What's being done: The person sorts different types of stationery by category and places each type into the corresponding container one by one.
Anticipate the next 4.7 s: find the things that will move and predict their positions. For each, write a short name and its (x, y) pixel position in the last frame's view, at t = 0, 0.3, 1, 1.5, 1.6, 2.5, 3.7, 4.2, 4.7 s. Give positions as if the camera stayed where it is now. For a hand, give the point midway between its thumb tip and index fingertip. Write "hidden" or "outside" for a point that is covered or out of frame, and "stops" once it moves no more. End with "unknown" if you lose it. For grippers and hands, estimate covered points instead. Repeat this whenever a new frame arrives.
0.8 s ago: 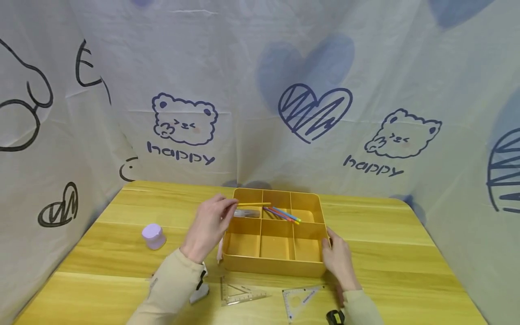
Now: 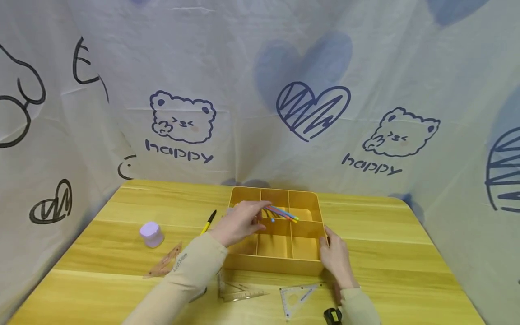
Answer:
orange pencil: hidden hidden hidden hidden (223, 221) (208, 213) (221, 183) (243, 197) (258, 204)
left hand: (265, 213) (223, 206) (222, 231) (219, 229) (218, 231) (214, 224) (211, 203) (234, 201) (255, 209)

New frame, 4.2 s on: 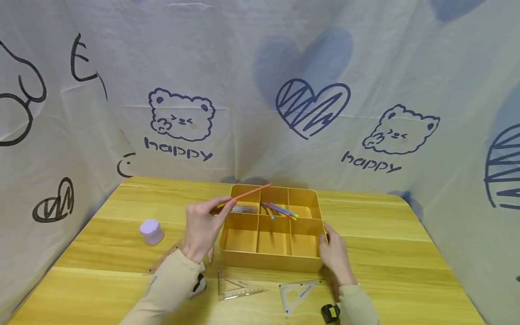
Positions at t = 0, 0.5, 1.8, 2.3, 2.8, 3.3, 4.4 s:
orange pencil: (243, 195) (258, 202) (263, 211) stops
purple round pencil sharpener: (151, 231) (151, 231) hidden hidden (153, 228) (153, 228) (190, 222)
left hand: (234, 199) (254, 206) (180, 208) (169, 217) (167, 221) (166, 224) (202, 218)

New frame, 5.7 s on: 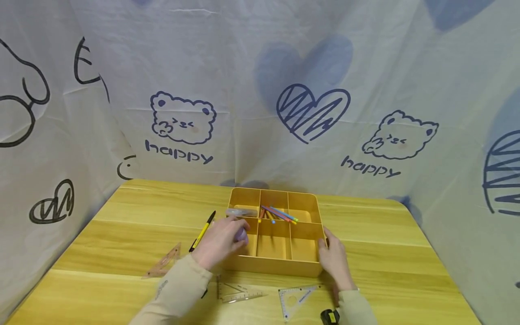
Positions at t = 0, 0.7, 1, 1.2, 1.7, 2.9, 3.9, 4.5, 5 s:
left hand: (246, 233) (247, 238) (247, 238) (247, 238) (247, 239) (234, 223) stops
right hand: (316, 228) (317, 228) (317, 228) (317, 228) (316, 228) (317, 227) (324, 238) (313, 275) (329, 281)

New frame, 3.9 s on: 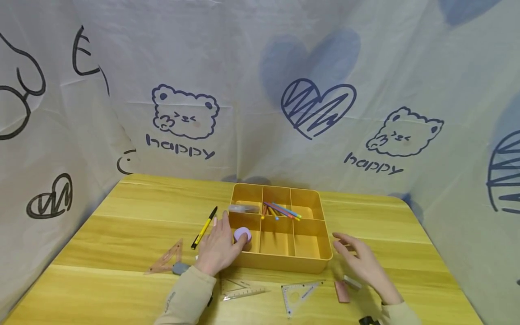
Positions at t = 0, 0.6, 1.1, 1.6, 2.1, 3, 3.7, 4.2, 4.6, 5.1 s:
white eraser: (353, 282) (353, 282) (353, 282) (352, 282) (355, 257) (323, 205) hidden hidden hidden (306, 215)
right hand: (327, 234) (317, 272) (332, 277) (340, 276) (344, 253) (316, 204) (303, 211) (302, 210) (300, 211) (309, 207)

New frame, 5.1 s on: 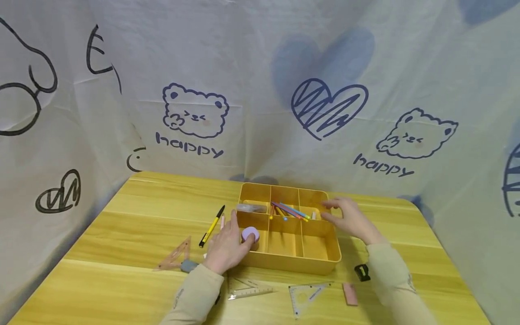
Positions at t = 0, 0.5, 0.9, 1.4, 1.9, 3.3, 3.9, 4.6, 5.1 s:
pink eraser: (350, 293) (350, 293) (350, 293) (350, 293) (350, 293) (349, 291) (349, 291) (350, 283) (353, 266)
right hand: (317, 208) (337, 248) (338, 272) (339, 276) (337, 279) (336, 285) (336, 284) (337, 275) (341, 258)

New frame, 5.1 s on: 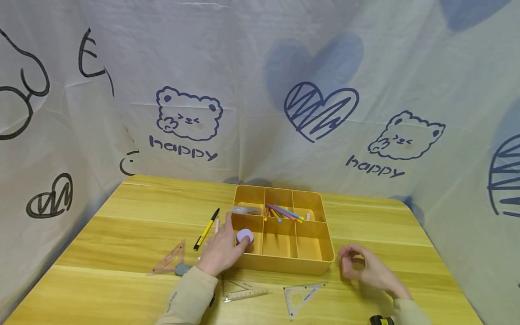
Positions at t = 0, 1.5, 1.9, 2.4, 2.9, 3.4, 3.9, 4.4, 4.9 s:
pink eraser: (347, 266) (327, 203) (315, 197) (301, 199) (298, 205) (304, 214) stops
left hand: (238, 222) (238, 222) (238, 222) (237, 221) (238, 222) (238, 222) (238, 222) (235, 218) (218, 234)
right hand: (335, 258) (318, 202) (307, 197) (297, 204) (294, 210) (300, 203) (324, 219) (322, 229) (322, 229)

